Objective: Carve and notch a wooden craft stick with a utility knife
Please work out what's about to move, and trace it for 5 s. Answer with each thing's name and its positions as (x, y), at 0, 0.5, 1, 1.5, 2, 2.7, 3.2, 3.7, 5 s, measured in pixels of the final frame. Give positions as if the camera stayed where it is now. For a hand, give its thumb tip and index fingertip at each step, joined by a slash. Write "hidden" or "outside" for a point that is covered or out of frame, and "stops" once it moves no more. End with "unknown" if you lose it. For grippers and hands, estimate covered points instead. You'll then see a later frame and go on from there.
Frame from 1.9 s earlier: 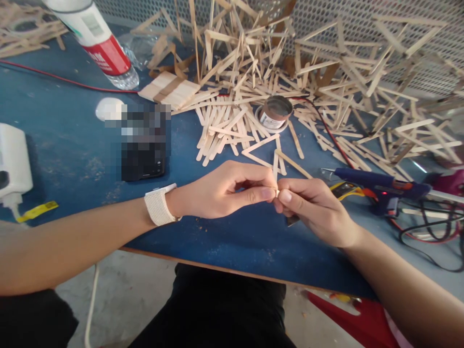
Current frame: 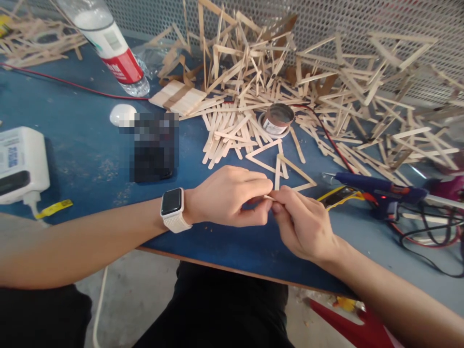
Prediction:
short wooden craft stick piece: (269, 197) (274, 195) (274, 191) (281, 187) (272, 172) (257, 201) (249, 216) (250, 214) (245, 217)
yellow and black utility knife: (334, 199) (334, 199) (334, 199) (334, 199) (313, 203) (316, 198) (298, 211) (280, 212) (265, 213)
left hand: (263, 198)/(251, 208) (270, 198)/(249, 207) (273, 192)/(249, 201) (276, 184)/(279, 187) (271, 165)/(267, 178) (259, 212)/(259, 215) (250, 213)/(251, 222) (251, 206)/(249, 219) (250, 215)/(248, 219)
right hand: (275, 202)/(263, 204) (273, 200)/(274, 214) (274, 195)/(267, 203) (273, 193)/(279, 184) (315, 212)/(298, 200) (304, 202)/(295, 193) (289, 210)/(278, 206) (278, 212)/(269, 207) (275, 217)/(263, 214)

